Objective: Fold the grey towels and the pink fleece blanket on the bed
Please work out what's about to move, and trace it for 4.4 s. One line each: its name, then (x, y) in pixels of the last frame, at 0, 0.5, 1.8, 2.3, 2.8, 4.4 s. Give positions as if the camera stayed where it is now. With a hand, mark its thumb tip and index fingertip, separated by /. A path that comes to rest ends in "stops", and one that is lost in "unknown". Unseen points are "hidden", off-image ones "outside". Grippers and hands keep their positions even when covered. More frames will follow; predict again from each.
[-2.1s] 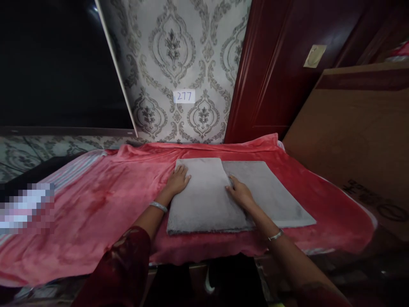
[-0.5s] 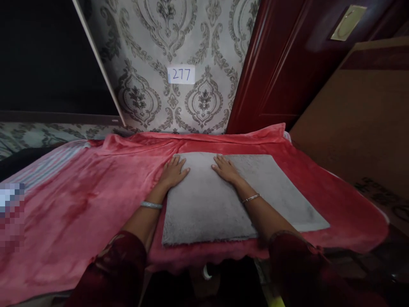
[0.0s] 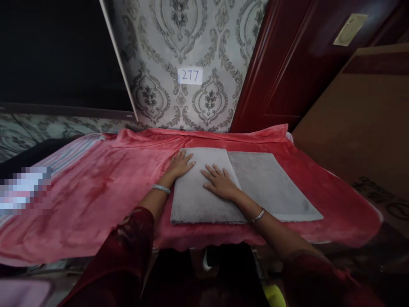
grey towel: (236, 186) (236, 186) (228, 184) (221, 184) (209, 186) (208, 187)
left hand: (194, 162)/(192, 155) (194, 167)/(197, 160) (232, 180)/(231, 167) (230, 168)/(229, 163) (199, 161)/(199, 157) (188, 169)/(184, 155)
right hand: (202, 185)/(200, 171) (192, 213)/(187, 195) (291, 181)/(286, 179) (246, 152)/(239, 146) (195, 186)/(187, 176) (199, 197)/(196, 181)

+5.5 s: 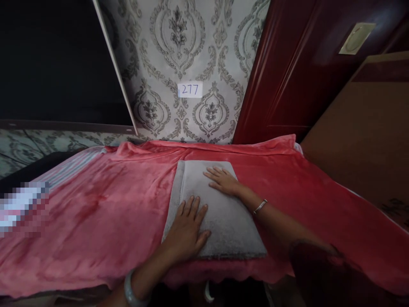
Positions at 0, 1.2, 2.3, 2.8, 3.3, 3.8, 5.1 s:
left hand: (207, 232)/(208, 206) (207, 257)/(214, 227) (242, 271)/(256, 245) (248, 272)/(258, 245) (212, 253)/(218, 233) (216, 250)/(216, 235) (203, 275)/(202, 258)
right hand: (207, 185)/(203, 174) (184, 169)/(181, 163) (215, 182)/(209, 173) (218, 165)/(216, 159) (188, 204)/(180, 191) (183, 171)/(180, 164) (245, 208)/(244, 196)

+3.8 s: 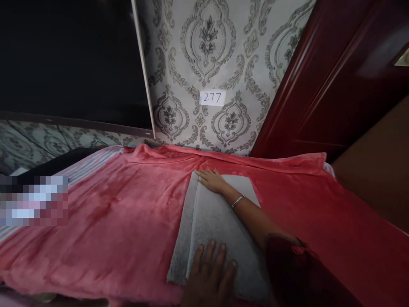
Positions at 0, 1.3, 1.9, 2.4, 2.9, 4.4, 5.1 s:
grey towel: (220, 229) (220, 229) (226, 226) (167, 245) (163, 247) (206, 237) (206, 237)
left hand: (231, 282)/(233, 264) outside/(217, 293) (230, 264)/(218, 240) (118, 252)/(118, 244) (120, 250)/(117, 235) (201, 203)/(199, 188) (194, 200)/(194, 187)
right hand: (197, 180)/(194, 172) (268, 236)/(265, 219) (271, 258)/(258, 239) (236, 214)/(231, 210) (205, 200)/(205, 200) (220, 210)/(228, 195) (234, 214)/(243, 200)

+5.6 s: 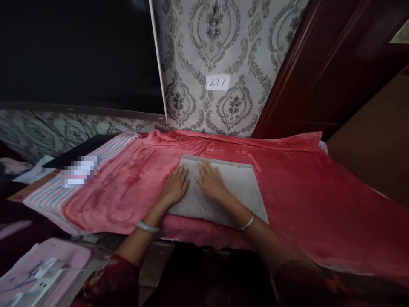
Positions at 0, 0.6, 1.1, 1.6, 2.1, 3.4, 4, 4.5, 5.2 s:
grey towel: (216, 191) (216, 191) (216, 191) (216, 191) (216, 191) hidden (219, 184) stops
left hand: (187, 182)/(187, 170) (186, 182)/(188, 172) (185, 188)/(190, 177) (187, 196)/(189, 184) (201, 173)/(204, 163) unknown
right hand: (199, 178)/(199, 165) (237, 187)/(243, 176) (198, 197)/(197, 182) (233, 207)/(239, 191) (229, 177)/(228, 165) unknown

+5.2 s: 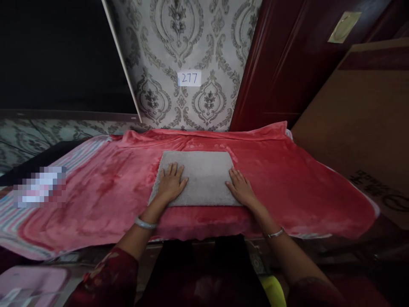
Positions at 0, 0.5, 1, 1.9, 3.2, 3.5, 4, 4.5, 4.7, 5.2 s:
grey towel: (196, 178) (196, 178) (196, 178) (196, 178) (199, 177) (201, 184) (204, 193) stops
left hand: (185, 178)/(182, 167) (179, 187)/(176, 174) (179, 187)/(176, 174) (178, 167)/(177, 159) (169, 162)/(167, 160) (175, 191)/(171, 185) (193, 190)/(189, 182) (208, 203)/(199, 184) (204, 204)/(201, 186) (180, 200)/(171, 187)
right hand: (227, 182)/(229, 171) (204, 203)/(207, 185) (241, 199)/(242, 194) (203, 164)/(207, 156) (228, 155)/(225, 149) (223, 149)/(219, 143) (202, 157)/(201, 149) (195, 167)/(193, 159) (196, 167)/(194, 158) (179, 185)/(172, 177)

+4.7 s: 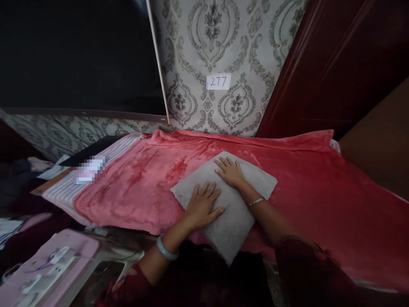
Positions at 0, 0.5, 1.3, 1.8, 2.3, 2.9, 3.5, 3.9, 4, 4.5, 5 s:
left hand: (222, 209)/(220, 190) (197, 201)/(190, 186) (199, 198)/(193, 184) (227, 223)/(223, 199) (227, 222)/(223, 198) (219, 217)/(214, 195) (212, 204)/(206, 186) (203, 201)/(196, 185) (203, 201)/(196, 185) (203, 198)/(196, 183) (205, 198)/(197, 182)
right hand: (216, 170)/(215, 161) (197, 185)/(191, 177) (223, 177)/(220, 166) (249, 178)/(245, 168) (256, 172)/(252, 162) (240, 171)/(238, 162) (223, 170)/(218, 163) (212, 163)/(209, 159) (216, 159)/(214, 156) (221, 160)/(221, 150) (253, 174)/(252, 165)

